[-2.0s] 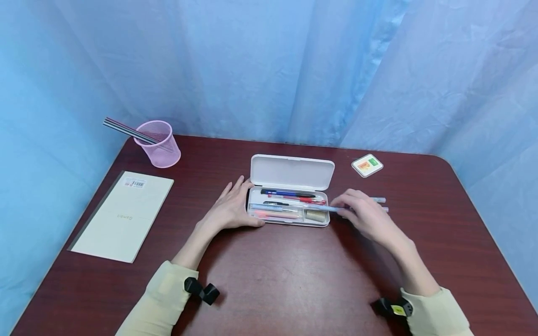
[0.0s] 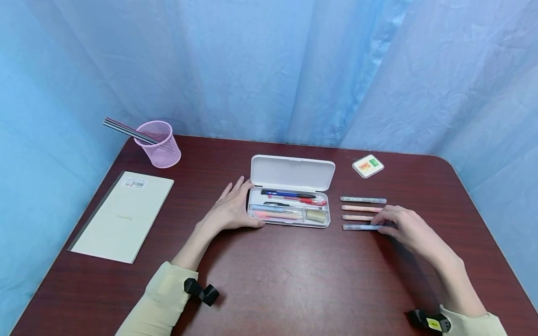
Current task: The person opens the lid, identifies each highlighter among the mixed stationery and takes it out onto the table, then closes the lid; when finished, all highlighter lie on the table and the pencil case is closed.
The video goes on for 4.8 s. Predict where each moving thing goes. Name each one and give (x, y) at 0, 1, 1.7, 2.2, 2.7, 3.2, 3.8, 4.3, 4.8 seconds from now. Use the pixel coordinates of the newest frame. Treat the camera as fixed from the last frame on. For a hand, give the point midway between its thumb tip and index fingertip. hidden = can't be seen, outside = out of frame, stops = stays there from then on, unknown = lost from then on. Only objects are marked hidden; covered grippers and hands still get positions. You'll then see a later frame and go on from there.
right hand: (379, 228) (378, 228) (379, 227) (354, 215) (293, 204) (285, 215) stops

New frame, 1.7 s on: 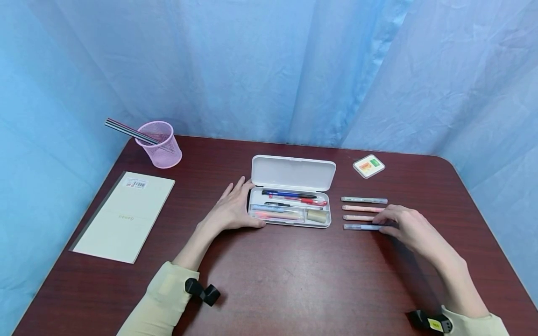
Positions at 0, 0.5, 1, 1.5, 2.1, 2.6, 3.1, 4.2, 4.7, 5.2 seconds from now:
orange-pink highlighter: (277, 215) (277, 215) (277, 215) (277, 215) (275, 215) (275, 216) (276, 217) (340, 218) (367, 231) (368, 236)
right hand: (380, 227) (355, 215) (294, 205) (286, 215) (287, 217) (287, 217) (286, 217) (358, 221) (381, 232) (383, 235)

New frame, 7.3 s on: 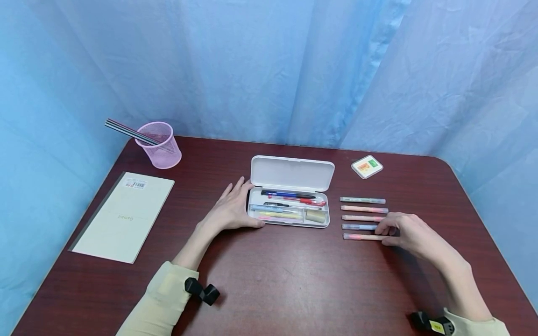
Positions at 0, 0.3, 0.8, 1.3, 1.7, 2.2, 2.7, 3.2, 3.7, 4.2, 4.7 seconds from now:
orange-pink highlighter: (367, 237) (366, 237) (367, 237) (379, 239) stops
right hand: (382, 238) (382, 237) (382, 237) (375, 235) (327, 217) (296, 215) stops

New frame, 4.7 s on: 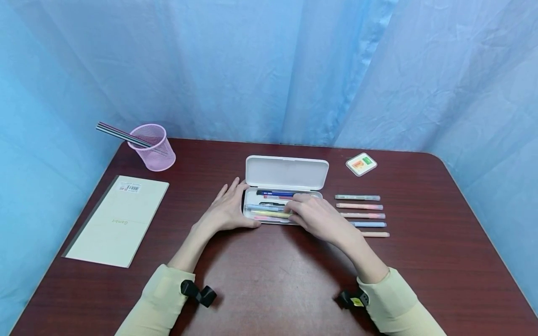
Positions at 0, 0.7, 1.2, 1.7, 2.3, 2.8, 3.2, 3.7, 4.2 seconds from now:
yellow highlighter: (274, 214) (274, 213) (291, 212) (350, 224) (365, 238) (363, 241) stops
right hand: (291, 215) (293, 214) (310, 213) (367, 225) (382, 238) (382, 241) stops

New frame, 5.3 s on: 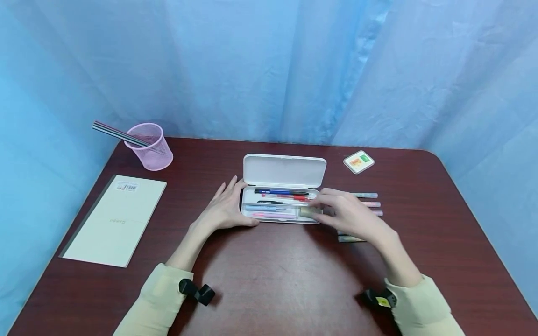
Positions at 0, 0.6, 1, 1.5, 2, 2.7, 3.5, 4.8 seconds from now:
light blue highlighter: (267, 208) (267, 208) (265, 208) (265, 209) (265, 209) (268, 211) (351, 229) (363, 245)
right hand: (315, 213) (281, 212) (281, 213) (279, 213) (279, 213) (284, 211) (365, 229) (379, 245)

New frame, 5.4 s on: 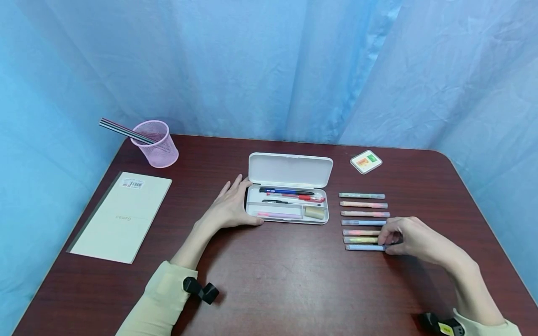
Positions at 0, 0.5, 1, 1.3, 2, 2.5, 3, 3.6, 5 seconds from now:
light blue highlighter: (369, 247) (369, 248) (370, 249) (370, 249) (381, 252) stops
right hand: (385, 248) (385, 248) (385, 248) (385, 249) (341, 224) (290, 214) stops

